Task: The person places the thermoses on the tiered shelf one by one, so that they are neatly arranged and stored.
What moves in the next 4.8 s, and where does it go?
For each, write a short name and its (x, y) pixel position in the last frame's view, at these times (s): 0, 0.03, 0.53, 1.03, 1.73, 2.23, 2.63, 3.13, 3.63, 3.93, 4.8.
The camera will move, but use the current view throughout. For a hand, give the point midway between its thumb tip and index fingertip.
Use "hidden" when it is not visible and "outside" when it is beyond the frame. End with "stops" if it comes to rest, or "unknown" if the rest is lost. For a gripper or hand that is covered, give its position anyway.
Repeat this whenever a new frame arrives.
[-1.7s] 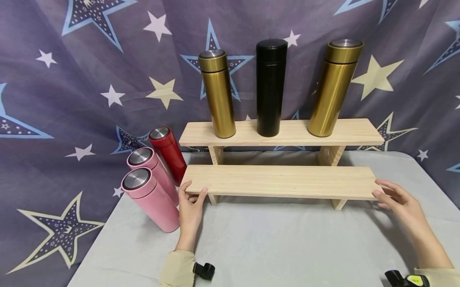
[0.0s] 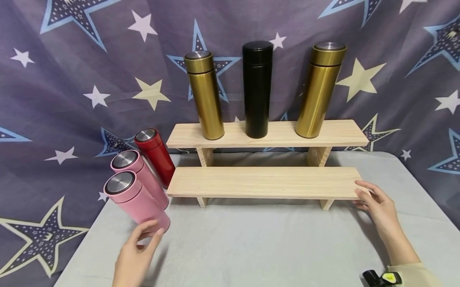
pink thermos: (138, 203) (138, 203) (138, 203) (138, 204) (138, 204) (141, 207) (167, 203) (217, 189) (255, 176) (276, 166) (319, 150)
left hand: (157, 222) (154, 223) (135, 216) (140, 209) (142, 207) (146, 209) (172, 207) (219, 194) (255, 185) (274, 175) (312, 155)

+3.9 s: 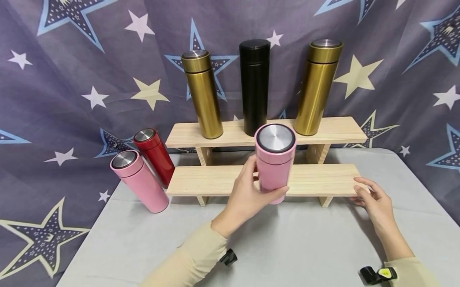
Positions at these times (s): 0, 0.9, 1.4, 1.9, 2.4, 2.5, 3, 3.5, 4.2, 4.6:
pink thermos: (275, 164) (318, 148) (324, 147) stops
left hand: (272, 173) (310, 152) (316, 150) (316, 149) (315, 149) (313, 150) (289, 164) (240, 174) (177, 189) (155, 195)

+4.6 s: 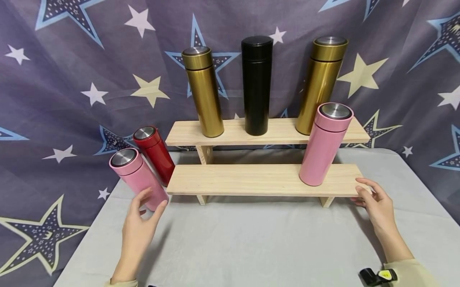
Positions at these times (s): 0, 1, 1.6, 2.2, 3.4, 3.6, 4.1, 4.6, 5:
pink thermos: (139, 180) (139, 180) (140, 180) (137, 182) (156, 178) (176, 176) (222, 171) (251, 164) (257, 156)
left hand: (154, 194) (136, 187) (142, 183) (140, 185) (161, 182) (179, 180) (222, 176) (249, 168) (254, 160)

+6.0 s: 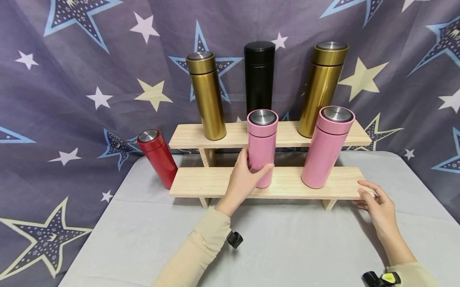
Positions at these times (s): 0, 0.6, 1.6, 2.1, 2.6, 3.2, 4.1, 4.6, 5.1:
red thermos: (158, 159) (158, 159) (158, 159) (158, 159) (158, 159) (158, 159) (157, 160) (147, 159) (139, 156)
left hand: (258, 155) (234, 162) (159, 169) (143, 171) (147, 164) (156, 161) (155, 161) (145, 159) (140, 159)

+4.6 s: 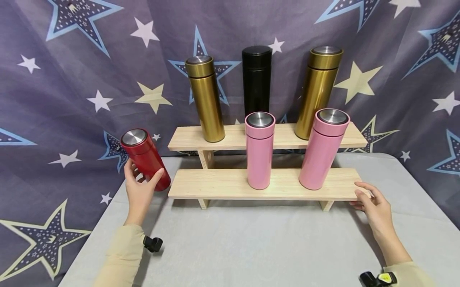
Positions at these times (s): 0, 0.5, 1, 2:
red thermos: (147, 160) (139, 158) (159, 157) (209, 153)
left hand: (145, 161) (140, 160) (160, 161) (205, 155)

